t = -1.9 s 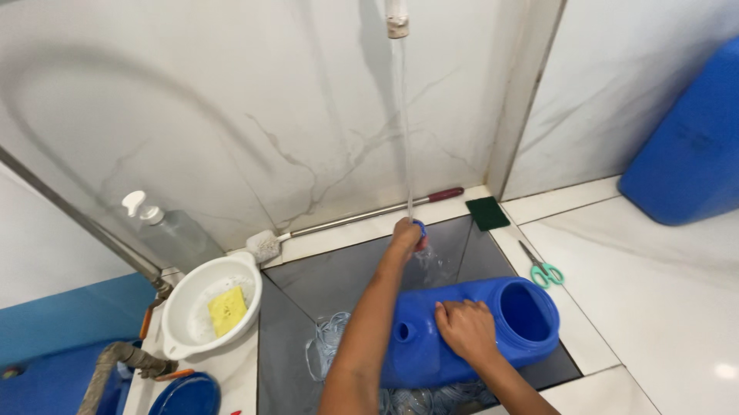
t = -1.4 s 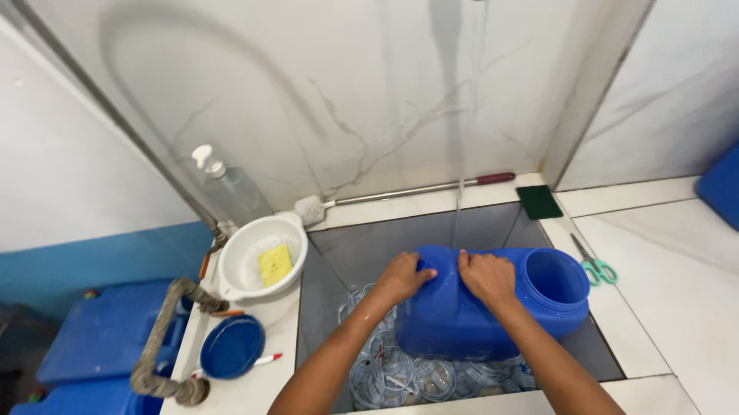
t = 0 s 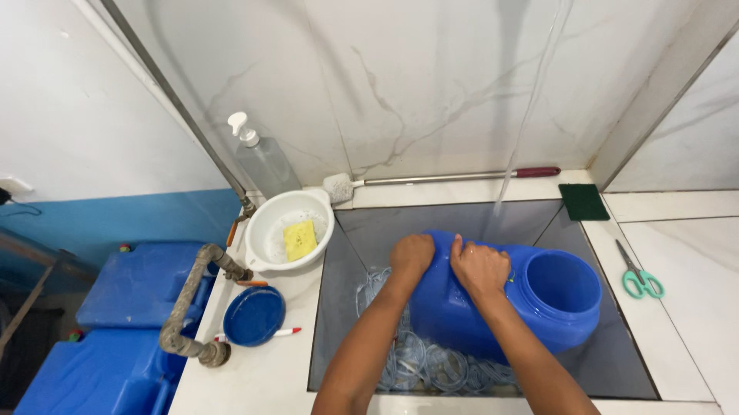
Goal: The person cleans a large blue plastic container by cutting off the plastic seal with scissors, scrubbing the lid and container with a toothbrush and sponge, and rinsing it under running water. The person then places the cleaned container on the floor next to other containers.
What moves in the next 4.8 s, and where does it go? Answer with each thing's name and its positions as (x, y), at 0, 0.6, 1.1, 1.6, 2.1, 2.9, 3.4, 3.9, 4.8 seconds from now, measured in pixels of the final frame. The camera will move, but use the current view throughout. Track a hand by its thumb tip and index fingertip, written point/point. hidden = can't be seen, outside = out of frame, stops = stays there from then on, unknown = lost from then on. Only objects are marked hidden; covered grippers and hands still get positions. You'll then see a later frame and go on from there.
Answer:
large blue plastic jug: (499, 297) (500, 306) (514, 308) (510, 287) (517, 296) (521, 322) (524, 333) stops
large round blue lid: (254, 316) (254, 316) (254, 316) (254, 316) (254, 316) (262, 301) (449, 248) (499, 237) (489, 205)
left hand: (424, 236)/(420, 249) (426, 236)/(419, 255) (455, 241)/(437, 255) (458, 267)/(445, 264) (453, 258)/(440, 264) (293, 300)/(287, 296) (449, 242)/(446, 240) (477, 212)/(485, 218) (503, 222)/(495, 214)
right hand: (460, 239)/(471, 259) (456, 252)/(467, 268) (488, 246)/(494, 260) (481, 243)/(488, 253) (487, 250)/(492, 260) (530, 320)/(537, 319) (500, 192)/(494, 201) (498, 185)/(492, 196) (507, 181)/(500, 190)

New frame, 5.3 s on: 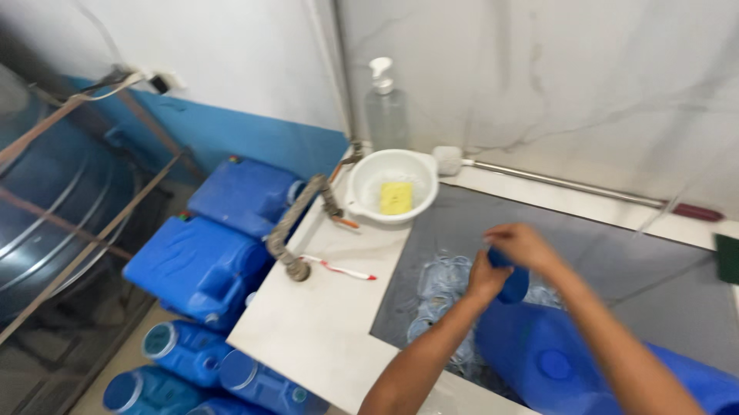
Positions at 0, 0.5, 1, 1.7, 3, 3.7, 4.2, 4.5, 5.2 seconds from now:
large round blue lid: (509, 277) (439, 321) (480, 296) (496, 277) (506, 243) (487, 240) (467, 244) (444, 235) (444, 243)
red and white toothbrush: (341, 270) (364, 255) (503, 264) (549, 254) (514, 273) (510, 289) (498, 297) (484, 296) (480, 225)
left hand: (510, 267)/(496, 256) (445, 304)/(445, 290) (469, 290)/(484, 275) (467, 266)/(484, 248) (463, 220)/(496, 219) (434, 211)/(489, 227) (405, 206)/(470, 214) (379, 206)/(442, 207) (420, 243)/(430, 234)
right hand: (489, 241)/(486, 237) (400, 266)/(394, 254) (553, 285)/(519, 262) (583, 289)/(555, 257) (520, 315)/(517, 276) (525, 328)/(512, 280) (523, 331)/(506, 285) (512, 319)/(489, 278) (455, 258)/(459, 241)

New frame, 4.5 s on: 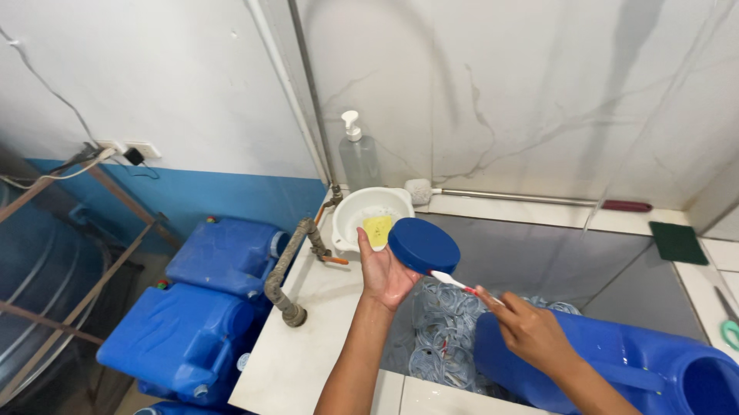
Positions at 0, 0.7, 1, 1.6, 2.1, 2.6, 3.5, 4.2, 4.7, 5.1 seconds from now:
large blue plastic jug: (606, 367) (606, 367) (606, 367) (606, 367) (606, 367) (606, 367) (606, 367) (606, 367) (592, 367) (575, 327)
small blue screw cap: (547, 355) (547, 355) (547, 355) (547, 355) (547, 355) (547, 355) (547, 355) (547, 355) (547, 355) (522, 326)
large round blue lid: (424, 246) (426, 254) (411, 269) (405, 264) (357, 240) (471, 247) (552, 244) (575, 231) (563, 226) (635, 252)
red and white toothbrush: (468, 289) (453, 228) (406, 268) (424, 275) (364, 306) (350, 321) stops
left hand: (360, 230)/(417, 223) (402, 260)/(410, 250) (374, 253)/(418, 253) (401, 257)/(406, 238) (315, 238)/(346, 219) (438, 229)/(464, 228) (536, 254)/(556, 258) (557, 284)/(565, 295) (585, 383)/(584, 362) (548, 318)/(535, 303)
right hand: (496, 316)/(469, 281) (436, 268)/(437, 252) (437, 285)/(424, 268) (442, 304)/(439, 288) (375, 318)/(371, 314) (575, 229)/(563, 235) (582, 214)/(572, 220) (576, 266)/(560, 246) (562, 240)/(568, 224) (667, 229)/(656, 234)

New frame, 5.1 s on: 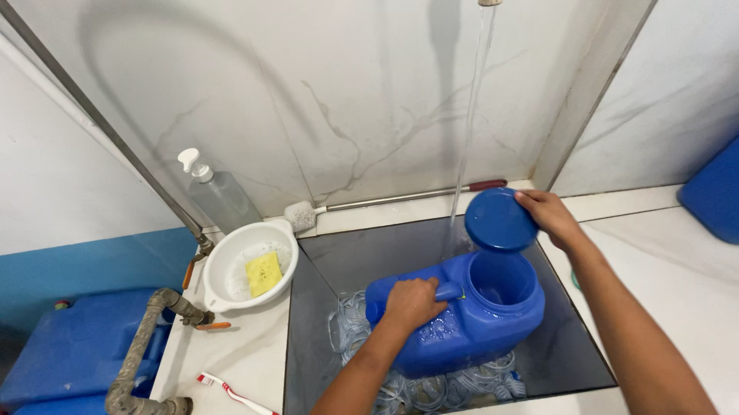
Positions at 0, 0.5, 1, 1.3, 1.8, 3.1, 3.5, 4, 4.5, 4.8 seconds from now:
large blue plastic jug: (458, 315) (457, 319) (472, 311) (548, 270) outside hidden hidden hidden hidden hidden
small blue screw cap: (412, 334) (384, 309) (400, 296) (455, 226) (716, 98) hidden hidden hidden hidden hidden
large round blue lid: (501, 220) (506, 266) (514, 264) (582, 196) outside hidden hidden hidden hidden hidden
green-handled scissors: (583, 271) (583, 271) (573, 238) (646, 302) outside hidden hidden hidden hidden hidden
left hand: (444, 305)/(431, 293) (458, 302)/(448, 290) (458, 289)/(448, 279) (496, 222)/(485, 204) outside outside outside outside outside outside
right hand: (518, 196)/(513, 200) (482, 294)/(473, 255) (562, 251)/(569, 240) (626, 326)/(635, 308) (563, 275)/(635, 234) outside outside outside outside outside

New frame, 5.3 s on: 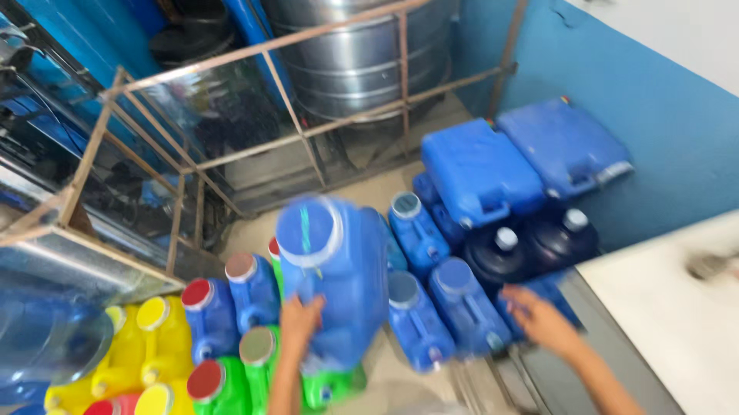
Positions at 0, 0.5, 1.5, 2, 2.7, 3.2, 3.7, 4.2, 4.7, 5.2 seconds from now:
blue jug with green lettering on its lid: (333, 282) outside outside outside outside outside outside stops
small blue screw cap: (413, 341) (590, 349) outside outside outside outside outside outside outside outside
clear plastic cap seal: hidden (560, 330) outside outside outside outside outside outside outside outside
left hand: (322, 298)/(316, 309) (643, 211)/(625, 211) outside outside outside outside outside outside outside outside
right hand: (513, 309)/(503, 295) outside outside outside outside outside outside outside outside outside

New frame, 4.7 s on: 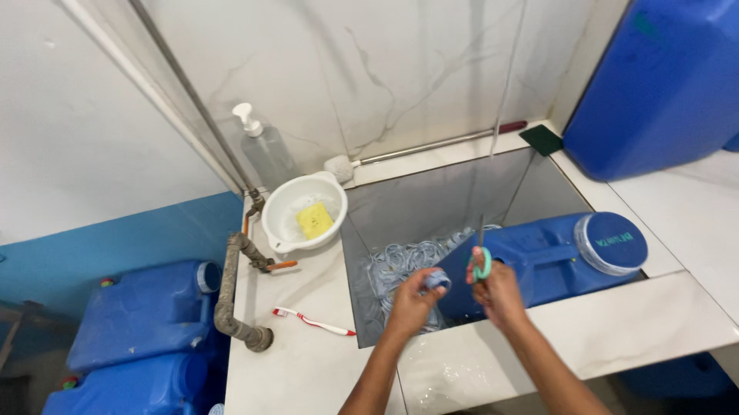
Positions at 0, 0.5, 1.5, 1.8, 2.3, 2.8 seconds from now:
green-handled scissors: (480, 255) (415, 268) (437, 260) (433, 244) (430, 221) (461, 260)
small blue screw cap: (436, 280) (408, 263) (418, 271) (431, 281) (420, 275) (414, 267)
clear plastic cap seal: (440, 281) (409, 262) (421, 262) (429, 268) (423, 251) (441, 259)
left hand: (430, 281)/(427, 264) (419, 275)/(415, 258) (418, 271)/(411, 242) (435, 276)/(422, 249) (424, 287)/(434, 265) (402, 249)/(424, 249)
right hand: (473, 253)/(464, 272) (428, 273)/(428, 259) (432, 269)/(430, 261) (438, 255)/(443, 242) (438, 227)/(440, 217) (461, 264)/(461, 265)

